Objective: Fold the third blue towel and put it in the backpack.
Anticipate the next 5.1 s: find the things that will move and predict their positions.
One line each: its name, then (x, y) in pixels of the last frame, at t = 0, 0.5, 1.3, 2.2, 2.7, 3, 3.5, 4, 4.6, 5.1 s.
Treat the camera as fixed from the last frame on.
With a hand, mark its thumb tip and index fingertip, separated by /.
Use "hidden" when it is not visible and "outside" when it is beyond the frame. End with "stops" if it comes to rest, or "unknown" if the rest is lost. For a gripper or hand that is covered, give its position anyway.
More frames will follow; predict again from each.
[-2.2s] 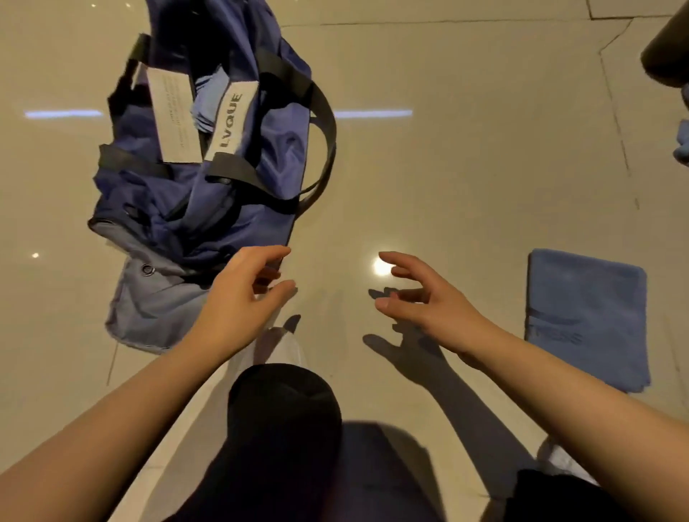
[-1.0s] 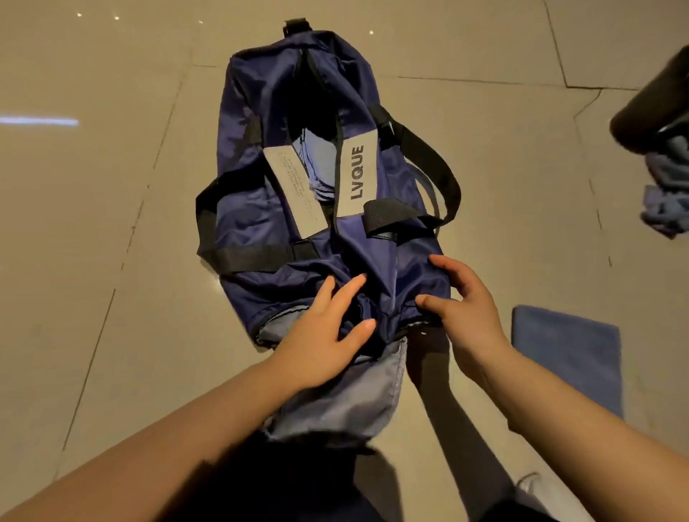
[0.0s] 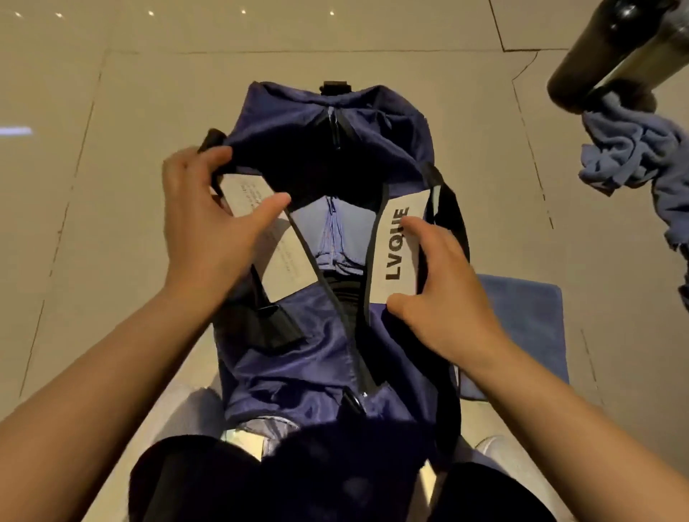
navy duffel bag: (334, 264) (309, 269) (372, 274) (372, 274) (372, 274) (372, 274) (372, 274) (322, 271) (317, 249) (281, 245)
blue towel: (522, 323) (522, 323) (509, 334) (518, 332) (519, 347) (546, 360) (557, 210) (293, 200) (271, 210) (259, 244)
left hand: (286, 196)/(229, 144) (174, 187)/(162, 95) (505, 386)/(513, 358) (537, 403)/(551, 383) (520, 375)/(534, 306) (579, 405)/(573, 313) (566, 266)/(596, 125) (248, 194)/(233, 133) (210, 202)/(200, 109) (186, 227)/(182, 126)
right hand: (395, 292)/(399, 214) (381, 243)/(389, 166) (529, 367)/(535, 321) (544, 331)/(550, 327) (527, 351)/(555, 327) (560, 364)/(572, 323) (589, 222)/(642, 151) (302, 185)/(298, 130) (266, 210)/(263, 174) (208, 251)/(222, 200)

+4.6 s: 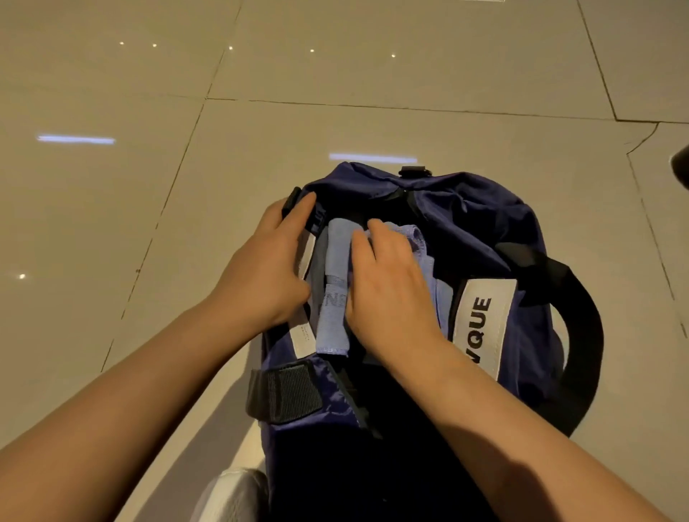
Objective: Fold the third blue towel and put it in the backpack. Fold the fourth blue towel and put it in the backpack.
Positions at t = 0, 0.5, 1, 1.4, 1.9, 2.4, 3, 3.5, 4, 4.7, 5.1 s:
navy duffel bag: (415, 344) (374, 340) (358, 363) (386, 366) (419, 385) (422, 366) (254, 225) (158, 213) hidden hidden hidden
blue towel: (361, 285) (346, 326) (337, 325) (364, 318) (379, 316) (379, 316) (379, 316) (379, 316) hidden hidden hidden
left hand: (304, 277)/(311, 181) (281, 310)/(293, 199) (252, 323)/(258, 210) (297, 325)/(306, 201) (335, 380)/(334, 254) (363, 425)/(371, 355) (188, 246)/(207, 203) (206, 248)/(195, 214) (557, 338)/(546, 305) outside outside
right hand: (357, 286)/(359, 247) (296, 335)/(308, 267) (270, 331)/(286, 262) (297, 327)/(303, 269) (385, 374)/(375, 328) (465, 426)/(490, 349) (283, 270)/(298, 200) (225, 254)/(245, 193) (604, 329)/(607, 290) outside outside

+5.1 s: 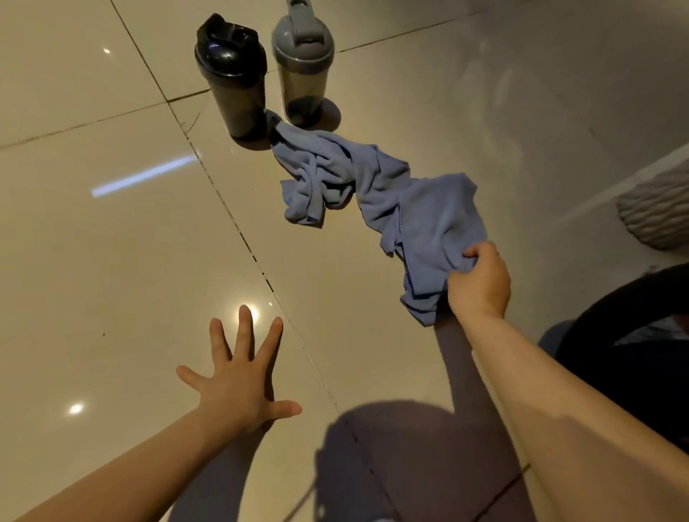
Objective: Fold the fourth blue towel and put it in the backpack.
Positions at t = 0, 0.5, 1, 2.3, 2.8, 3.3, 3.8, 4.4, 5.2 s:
blue towel: (439, 239) (398, 358) (394, 361) hidden hidden hidden hidden hidden hidden
left hand: (306, 407)/(274, 317) (289, 412)/(279, 319) (282, 409)/(290, 338) unknown
right hand: (467, 273)/(468, 256) (378, 475)/(372, 449) (405, 423)/(396, 401) unknown

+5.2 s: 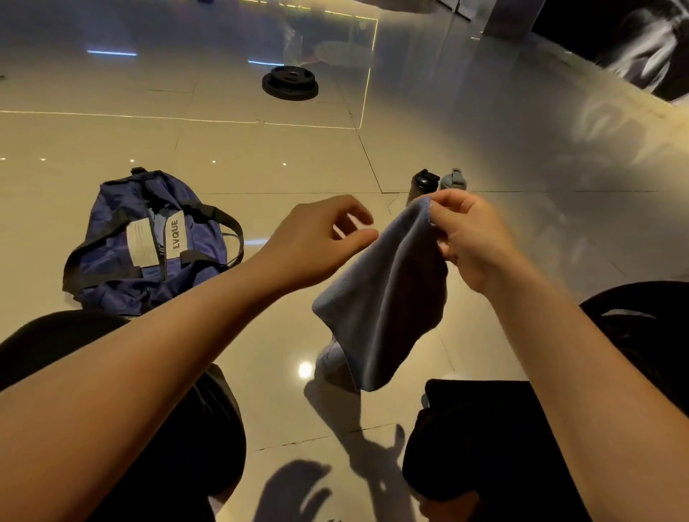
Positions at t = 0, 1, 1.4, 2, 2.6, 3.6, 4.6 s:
blue towel: (385, 296) (312, 271) (330, 282) (380, 310) (340, 272) (335, 303) (365, 275)
left hand: (378, 228)/(374, 219) (255, 151)/(263, 148) (207, 141)/(214, 136) (358, 232)/(351, 230) (287, 199)/(285, 197) (372, 213)/(371, 210) (266, 203)/(270, 202)
right hand: (424, 203)/(414, 200) (382, 249)/(383, 254) (388, 256)/(389, 261) (372, 240)/(376, 239) (422, 245)/(416, 237) (390, 233)/(370, 204) (515, 193)/(513, 191)

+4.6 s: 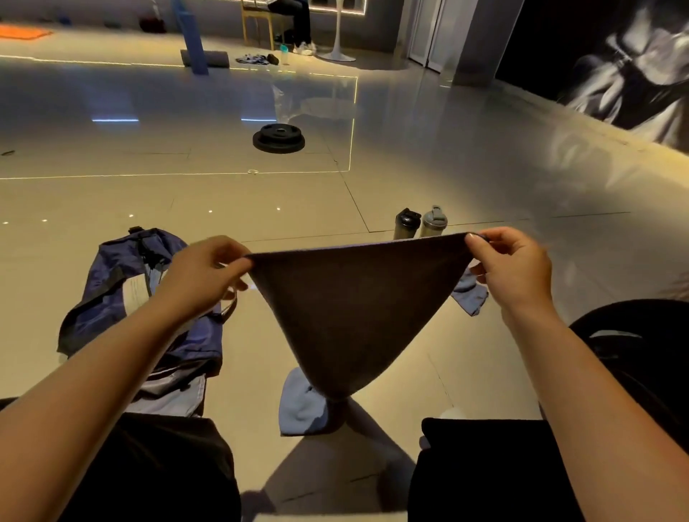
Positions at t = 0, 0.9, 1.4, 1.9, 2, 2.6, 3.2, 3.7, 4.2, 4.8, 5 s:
blue towel: (344, 317) (280, 254) (323, 226) (328, 245) (326, 249) (320, 304) (322, 331) (322, 336) (321, 337) stops
left hand: (249, 258)/(253, 257) (150, 117)/(146, 56) outside (257, 130)/(254, 101) (267, 149)/(263, 125) (278, 283)/(281, 278) (274, 362)/(265, 351) (268, 378)/(268, 366) (270, 394)/(280, 385) (273, 401)/(273, 402) (278, 407)/(275, 403)
right hand: (472, 233)/(470, 232) (491, 120)/(463, 108) outside (410, 139)/(417, 111) (396, 157)/(401, 133) (375, 280)/(368, 270) (366, 384)/(358, 374) (378, 407)/(370, 390) (385, 398)/(373, 390) (383, 406)/(379, 401) (391, 411)/(378, 400)

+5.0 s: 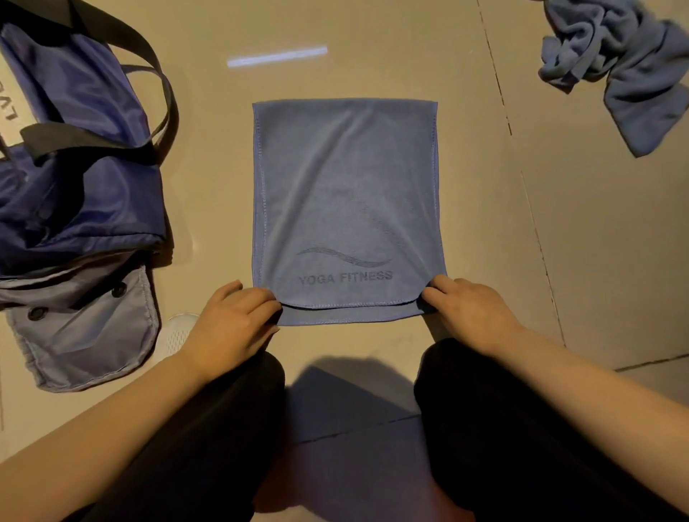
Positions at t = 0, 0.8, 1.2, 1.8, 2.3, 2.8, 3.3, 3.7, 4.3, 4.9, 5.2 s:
blue towel: (347, 210) (347, 199) (349, 190) hidden hidden hidden outside (354, 178) (354, 188) (350, 195) (353, 197)
left hand: (275, 327)/(272, 311) (274, 284)/(276, 280) (262, 268)/(263, 256) unknown
right hand: (459, 329)/(441, 314) (449, 273)/(447, 275) (452, 242)/(445, 242) unknown

